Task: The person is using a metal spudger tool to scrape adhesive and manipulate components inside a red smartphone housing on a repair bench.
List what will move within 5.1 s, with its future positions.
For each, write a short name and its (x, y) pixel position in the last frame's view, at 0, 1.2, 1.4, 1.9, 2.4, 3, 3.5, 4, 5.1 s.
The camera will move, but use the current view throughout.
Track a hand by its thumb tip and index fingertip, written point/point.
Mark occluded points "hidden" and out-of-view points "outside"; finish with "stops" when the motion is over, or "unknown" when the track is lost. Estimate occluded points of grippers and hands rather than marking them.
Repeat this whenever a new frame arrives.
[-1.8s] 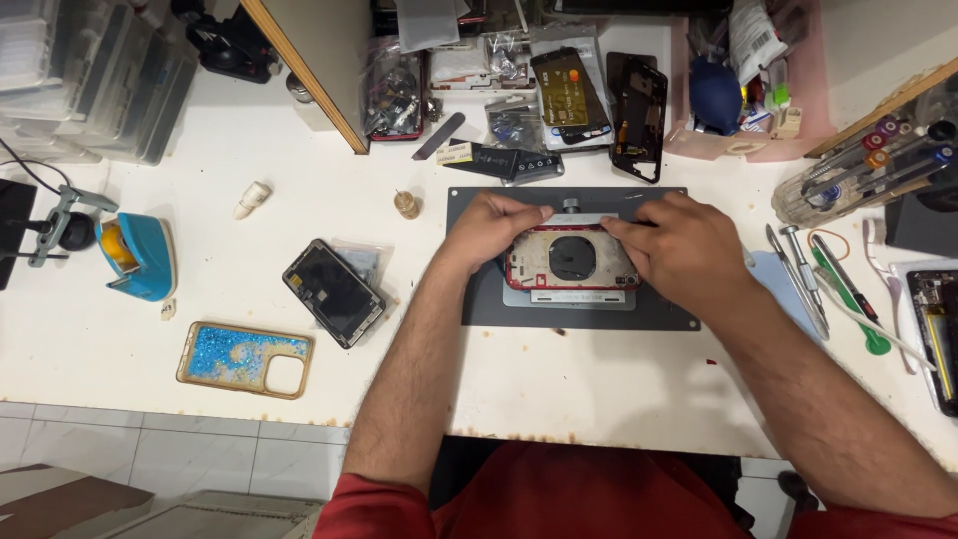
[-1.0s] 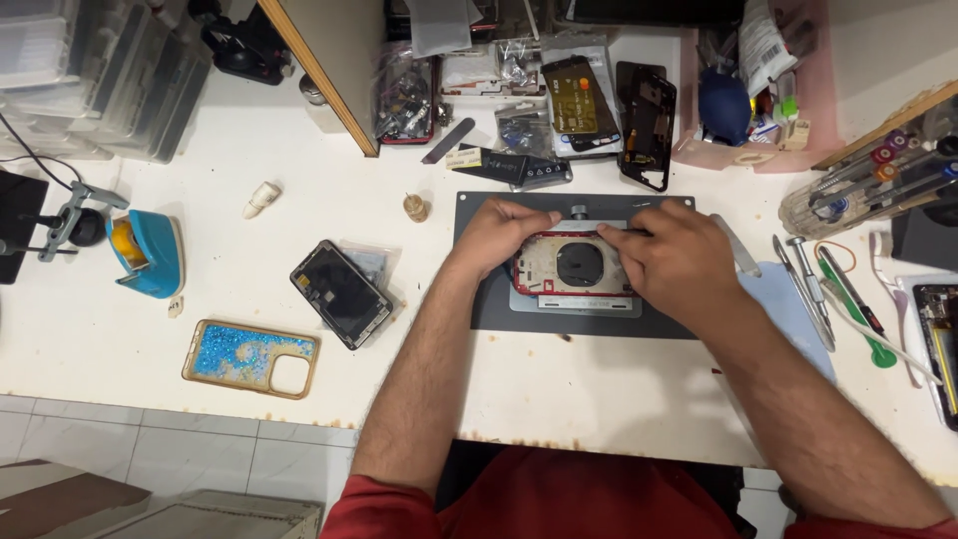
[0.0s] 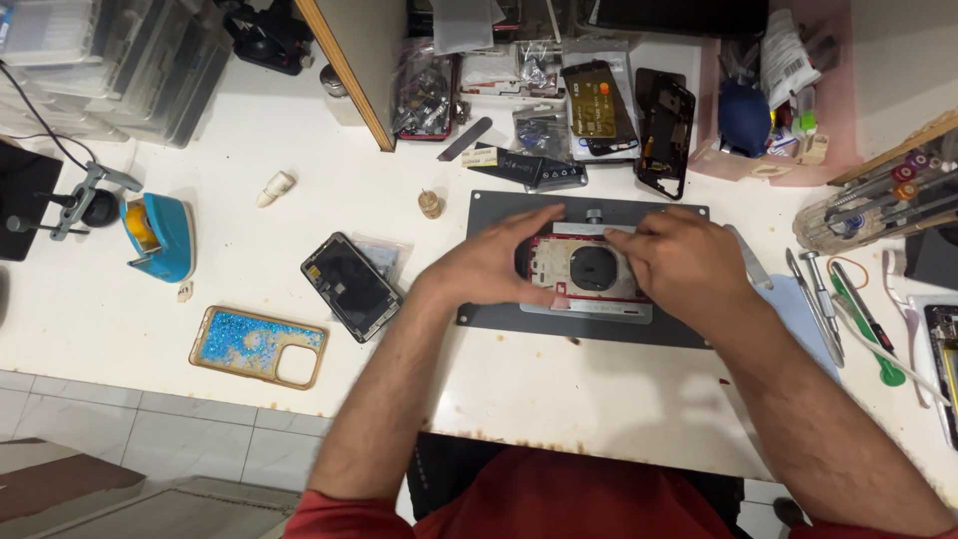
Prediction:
thin dark metal spudger tool: (599, 237) (599, 236) (599, 236) (590, 236) hidden hidden hidden hidden (669, 237)
left hand: (561, 304)/(563, 210) (557, 329)/(560, 217) stops
right hand: (632, 245)/(614, 240) (631, 247)/(612, 239) (631, 246)/(613, 239) (622, 243)/(604, 238) (606, 244)/(588, 239) (586, 240)/(571, 239) (589, 241)/(575, 240) (581, 242)/(567, 241) (645, 232)/(630, 220)

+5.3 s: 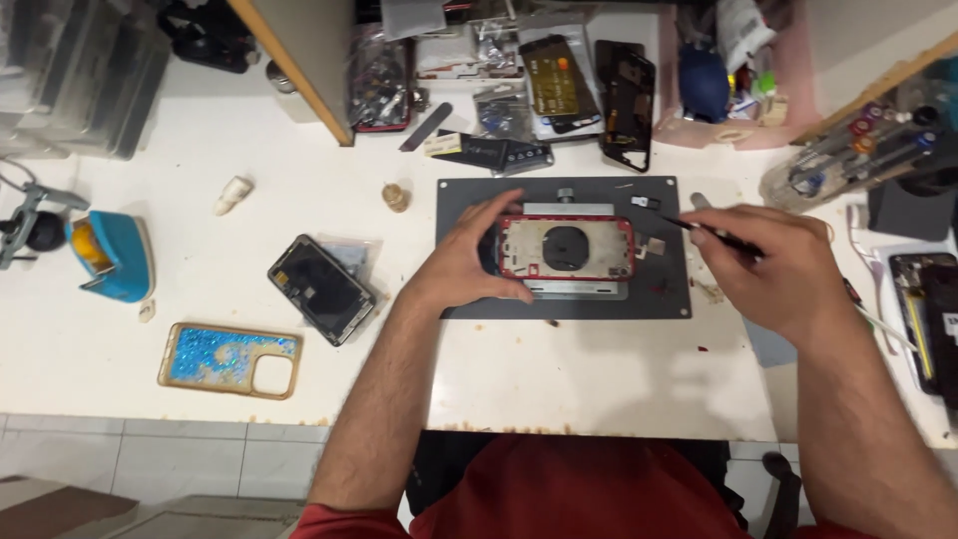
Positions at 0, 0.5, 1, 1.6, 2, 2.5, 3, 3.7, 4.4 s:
thin dark metal spudger tool: (716, 234) (756, 318) (731, 306) (749, 314) (739, 309) (735, 306) (735, 308) (756, 286) (672, 226)
left hand: (531, 294)/(523, 191) (689, 346)/(682, 328) (703, 335)/(696, 301) (702, 333)/(693, 302) (704, 334)/(696, 300) (705, 331)/(690, 307) (703, 330)/(689, 307) (707, 354)/(709, 333) (550, 316)/(502, 203)
right hand: (697, 232)/(683, 218) (755, 324)/(746, 302) (748, 323)/(738, 308) (762, 325)/(752, 312) (756, 322)/(743, 308) (764, 327)/(746, 308) (772, 329)/(749, 317) (764, 295)/(758, 278) (679, 232)/(673, 217)

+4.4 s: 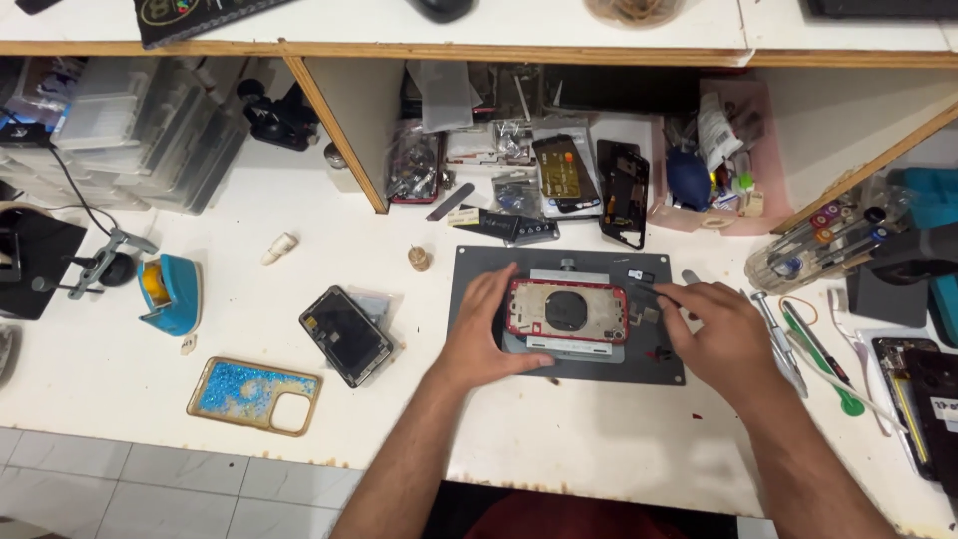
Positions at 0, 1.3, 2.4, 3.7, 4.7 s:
thin dark metal spudger tool: (659, 295) (528, 278) (532, 294) (539, 299) (613, 320)
left hand: (548, 369)/(510, 267) (544, 362)/(514, 274) (543, 359)/(514, 273) (543, 359)/(515, 274) (588, 320)/(582, 302)
right hand: (664, 300)/(659, 287) (552, 284)/(538, 280) (547, 307)/(534, 299) (542, 314)/(536, 305) (610, 319)/(605, 304)

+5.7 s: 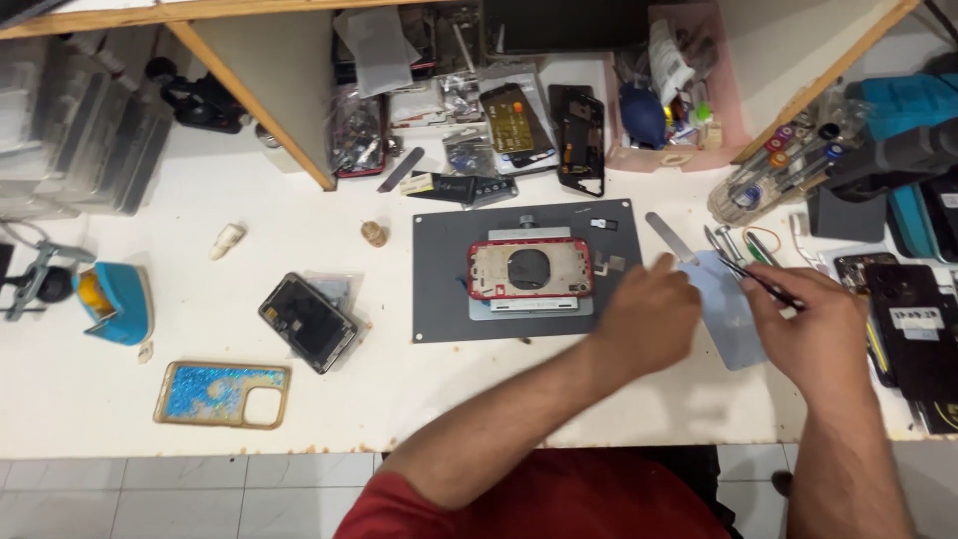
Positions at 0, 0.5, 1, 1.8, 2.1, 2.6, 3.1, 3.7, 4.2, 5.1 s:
thin dark metal spudger tool: (763, 284) (756, 284) (726, 271) (687, 235) (657, 274) (622, 246) (623, 250) (610, 242) (616, 243) (619, 235)
left hand: (674, 314)/(678, 315) (676, 315)/(680, 322) (668, 340)/(667, 326) (523, 313)/(517, 300) (501, 313)/(460, 234) (535, 331)/(497, 231) (529, 326)/(491, 226) stops
right hand: (746, 284)/(747, 265) (743, 283)/(742, 268) (713, 268)/(711, 255) (675, 244)/(672, 231) (643, 280)/(641, 264) (637, 252)/(635, 240) (637, 252)/(634, 241) (635, 251)/(622, 241) (644, 250)/(630, 242) (631, 244)/(622, 232)

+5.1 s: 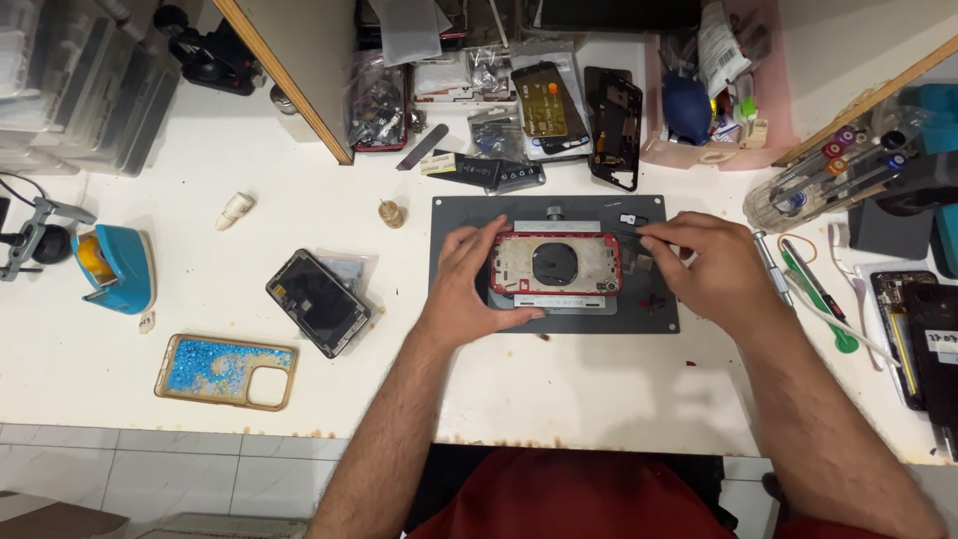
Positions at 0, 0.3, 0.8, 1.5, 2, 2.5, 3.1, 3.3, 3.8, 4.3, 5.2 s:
thin dark metal spudger tool: (636, 232) (640, 232) (723, 292) (717, 313) (723, 312) (719, 317) (729, 286) (735, 287) (699, 249) (584, 230) (511, 228)
right hand: (649, 242)/(640, 229) (659, 246)/(654, 231) (726, 300)/(717, 288) (718, 313)/(713, 302) (709, 308)/(711, 301) (721, 316)/(718, 310) (715, 309)/(719, 287) (720, 298)/(712, 289) (693, 268)/(678, 254) (599, 235)/(586, 224) (540, 232)/(518, 231)

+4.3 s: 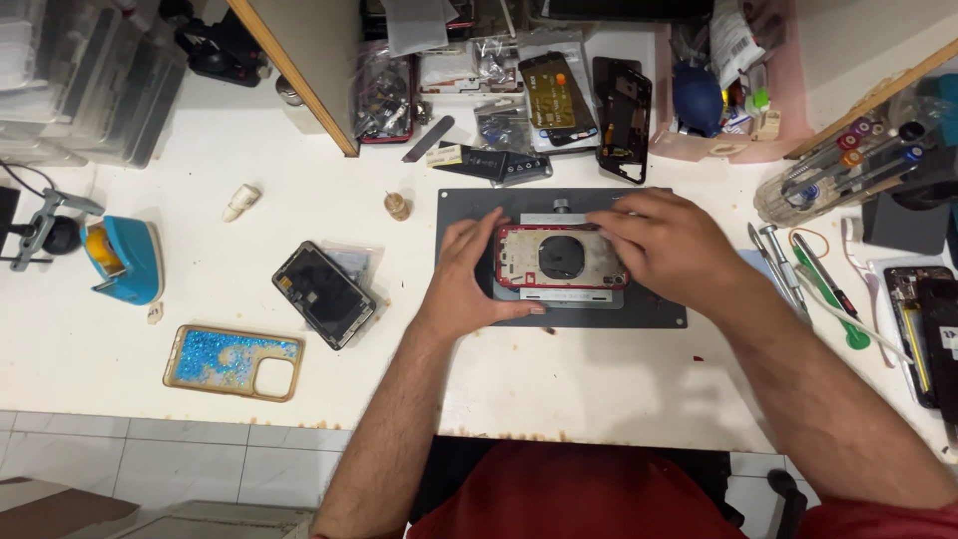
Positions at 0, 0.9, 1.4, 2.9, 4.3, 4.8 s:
thin dark metal spudger tool: (590, 223) (517, 221) (526, 232) (529, 277) (540, 275) (605, 281)
right hand: (605, 228)/(592, 217) (546, 224)/(523, 223) (542, 245)/(523, 247) (555, 278)/(541, 278) (574, 289)/(553, 285) (632, 290)/(593, 283)

